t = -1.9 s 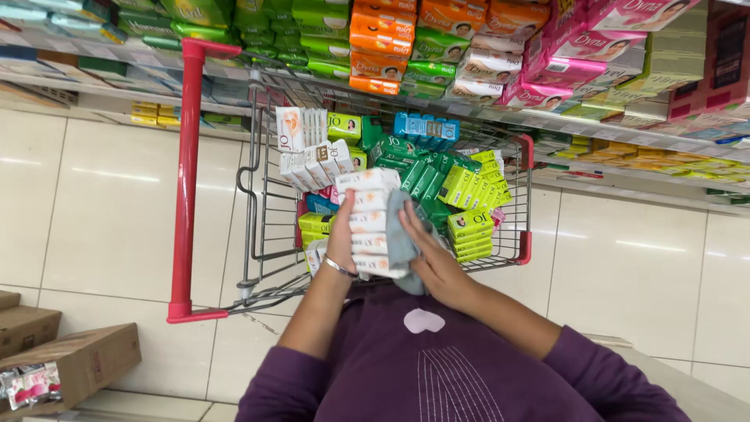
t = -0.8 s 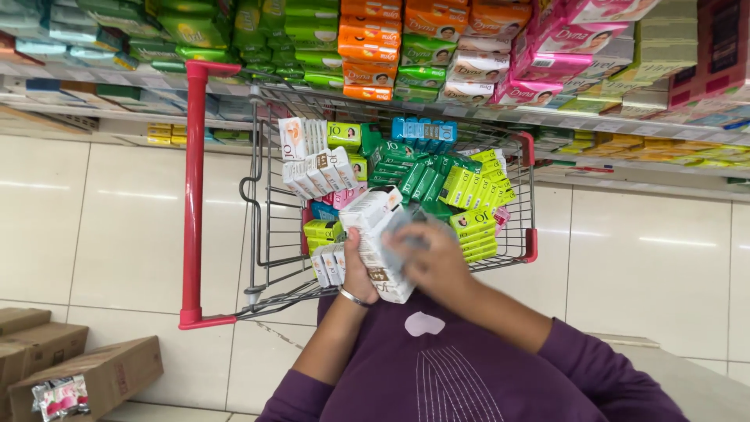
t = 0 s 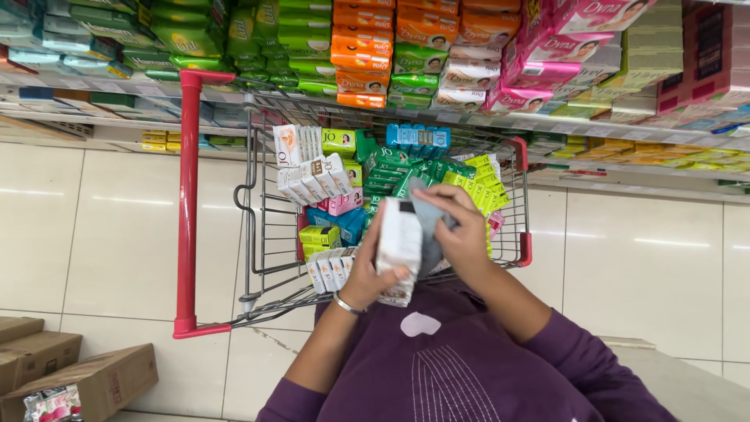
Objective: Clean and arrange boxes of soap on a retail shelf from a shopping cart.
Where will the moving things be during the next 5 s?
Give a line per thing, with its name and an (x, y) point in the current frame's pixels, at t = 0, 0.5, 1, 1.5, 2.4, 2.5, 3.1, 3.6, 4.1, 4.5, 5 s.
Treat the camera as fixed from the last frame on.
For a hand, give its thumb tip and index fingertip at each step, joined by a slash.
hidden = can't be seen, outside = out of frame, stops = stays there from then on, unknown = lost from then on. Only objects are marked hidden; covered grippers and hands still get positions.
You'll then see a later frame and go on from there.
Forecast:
white Jo soap multipack: (398, 249) (390, 249) (374, 238) (372, 216) (359, 210) (365, 221) (360, 231) (378, 247) (388, 265) (382, 248) (387, 247)
grey cleaning cloth: (430, 223) (424, 233) (414, 235) (411, 225) (406, 230) (415, 232) (393, 244) (412, 227) (409, 225) (402, 215) (420, 214)
left hand: (406, 272)/(383, 202) (345, 216)/(393, 204) (353, 214)/(385, 211) (350, 211)/(369, 198) (353, 212)/(338, 197) (347, 212)/(357, 196) (328, 208)/(365, 191) (343, 223)/(383, 210) (369, 239)/(392, 233) (339, 222)/(384, 208) (361, 228)/(390, 221)
right hand: (439, 225)/(421, 197) (414, 216)/(405, 186) (413, 244)/(397, 220) (403, 222)/(386, 192) (405, 229)/(390, 207) (408, 214)/(397, 192) (402, 248)/(381, 227) (408, 230)/(389, 207) (417, 223)/(395, 211) (401, 222)/(386, 193) (416, 230)/(402, 197)

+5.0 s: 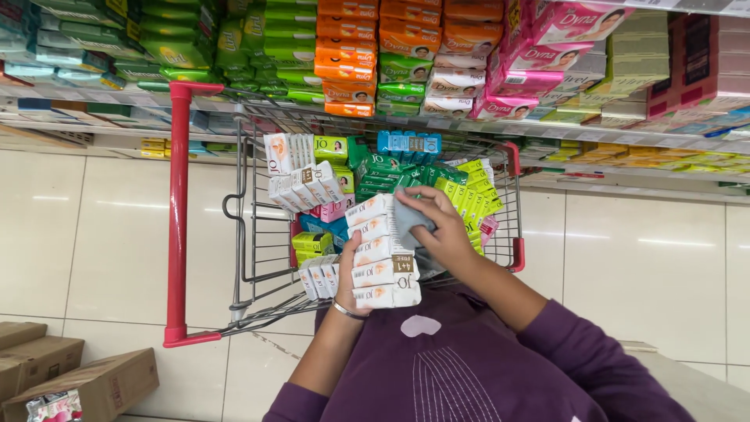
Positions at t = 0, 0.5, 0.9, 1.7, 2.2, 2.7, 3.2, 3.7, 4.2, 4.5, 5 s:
white Jo soap multipack: (383, 252) (382, 237) (377, 240) (399, 229) (405, 236) (404, 226) (441, 111) outside outside outside outside
grey cleaning cloth: (411, 220) (406, 235) (418, 243) (457, 233) stops
left hand: (357, 233)/(386, 226) (357, 221)/(387, 212) (351, 225)/(370, 217) (378, 230)/(388, 222) (404, 235)/(389, 216) (401, 237)/(392, 218) (428, 182)/(408, 140) (484, 61)/outside outside outside outside
right hand: (411, 235)/(397, 203) (417, 251)/(407, 223) (431, 241)/(409, 222) (406, 254)/(410, 230) (407, 257)/(408, 216) (408, 249)/(413, 216) (440, 192)/(463, 125) (496, 81)/outside (503, 16)/outside outside outside

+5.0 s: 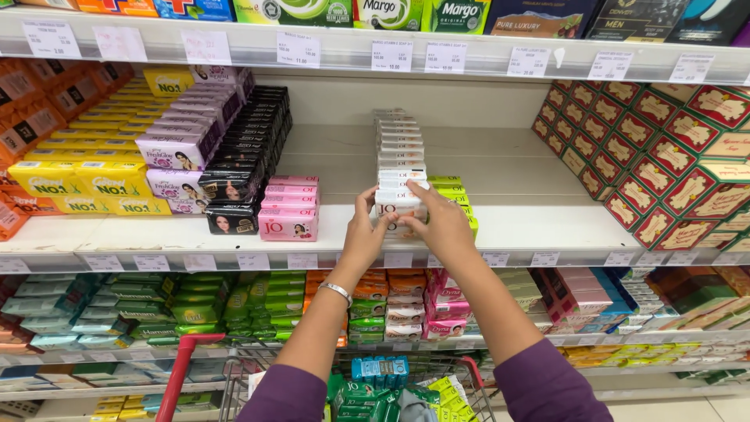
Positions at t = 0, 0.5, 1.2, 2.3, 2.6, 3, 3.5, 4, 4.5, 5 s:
white Jo soap multipack: (287, 419) (287, 419) (287, 419) (312, 416) outside outside outside outside outside outside
grey cleaning cloth: (415, 408) (415, 408) (415, 408) (415, 408) outside outside outside outside outside outside
left hand: (395, 214)/(377, 189) (399, 209)/(373, 182) (309, 362)/(296, 341) outside/(294, 403) outside outside outside outside outside outside
right hand: (399, 222)/(410, 181) (405, 217)/(418, 177) (313, 356)/(306, 337) (379, 402)/(374, 379) (406, 412)/(407, 379) outside/(356, 417) outside outside outside outside

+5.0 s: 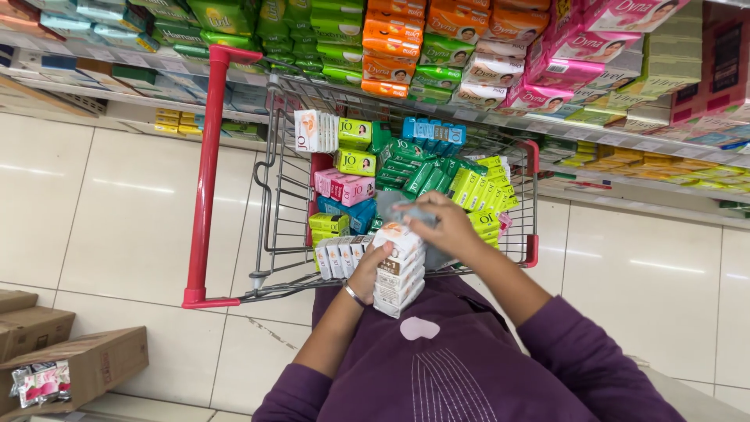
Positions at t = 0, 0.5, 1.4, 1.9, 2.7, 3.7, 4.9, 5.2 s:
white Jo soap multipack: (398, 268) (394, 229) (382, 228) (383, 211) (386, 237) (369, 229) (411, 254) (404, 255)
grey cleaning cloth: (410, 220) (418, 189) (408, 216) (404, 208) (406, 213) (401, 216) (413, 208) (421, 214)
left hand: (389, 243)/(401, 224) (349, 201)/(391, 196) (354, 200)/(385, 196) (357, 192)/(390, 189) (372, 219)/(396, 222) (340, 215)/(369, 203) (418, 263)/(404, 220) (406, 254)/(400, 216)
right hand: (409, 221)/(399, 208) (410, 189)/(403, 183) (405, 241)/(391, 216) (397, 211)/(405, 170) (400, 222)/(396, 204) (395, 231)/(388, 206) (412, 205)/(405, 204) (413, 222)/(406, 212)

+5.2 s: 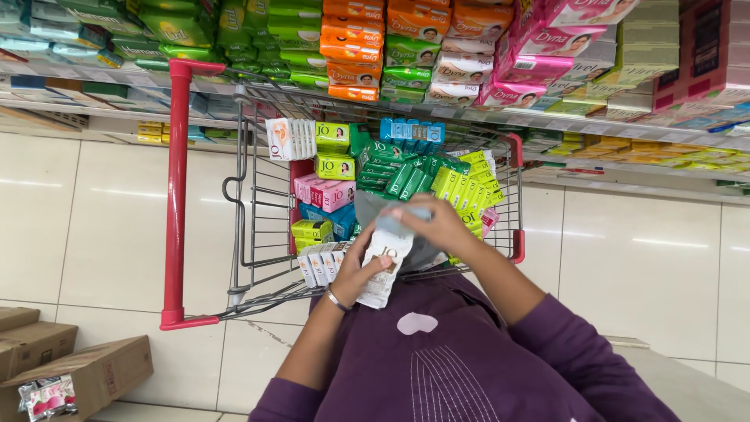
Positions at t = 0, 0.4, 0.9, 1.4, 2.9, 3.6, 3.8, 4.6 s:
white Jo soap multipack: (384, 263) (391, 259) (382, 221) (384, 224) (391, 228) (381, 220) (374, 218) (383, 223)
grey cleaning cloth: (401, 219) (420, 219) (410, 213) (410, 221) (406, 211) (403, 221) (416, 220) (396, 219)
left hand: (388, 260)/(383, 220) (370, 245)/(397, 227) (354, 200)/(373, 194) (360, 206)/(390, 199) (364, 201)/(404, 203) (354, 199)/(396, 195) (342, 196)/(380, 187) (367, 204)/(402, 209)
right hand: (393, 227)/(387, 217) (410, 199)/(405, 208) (404, 218)/(405, 191) (405, 225)/(400, 204) (402, 220)/(409, 204) (396, 236)/(392, 217) (408, 233)/(403, 214) (392, 233)/(390, 209)

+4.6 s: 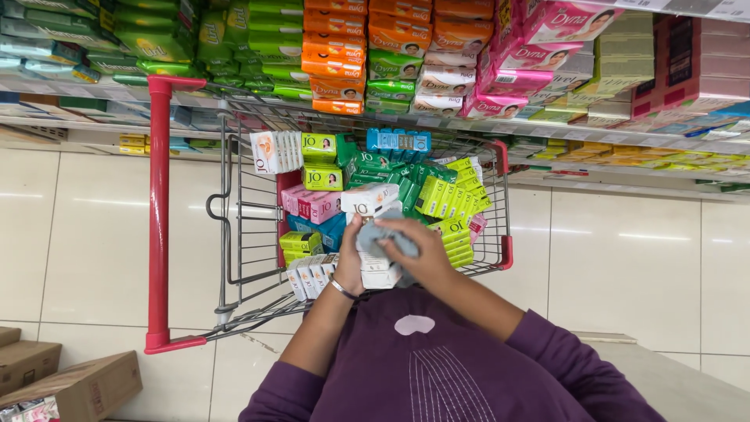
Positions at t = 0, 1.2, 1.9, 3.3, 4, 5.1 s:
white Jo soap multipack: (374, 234) (364, 239) (400, 220) (409, 235) (468, 79) outside
grey cleaning cloth: (386, 238) (403, 243) (425, 283) (425, 283) (425, 283) hidden
left hand: (357, 216)/(392, 220) (319, 213)/(361, 202) (394, 223)/(377, 191) (409, 249)/(395, 219) (467, 152)/(418, 15) outside
right hand: (383, 246)/(380, 222) (395, 253)/(401, 224) (395, 255)/(404, 209) (412, 250)/(418, 196) (451, 158)/(483, 82) (478, 2)/outside

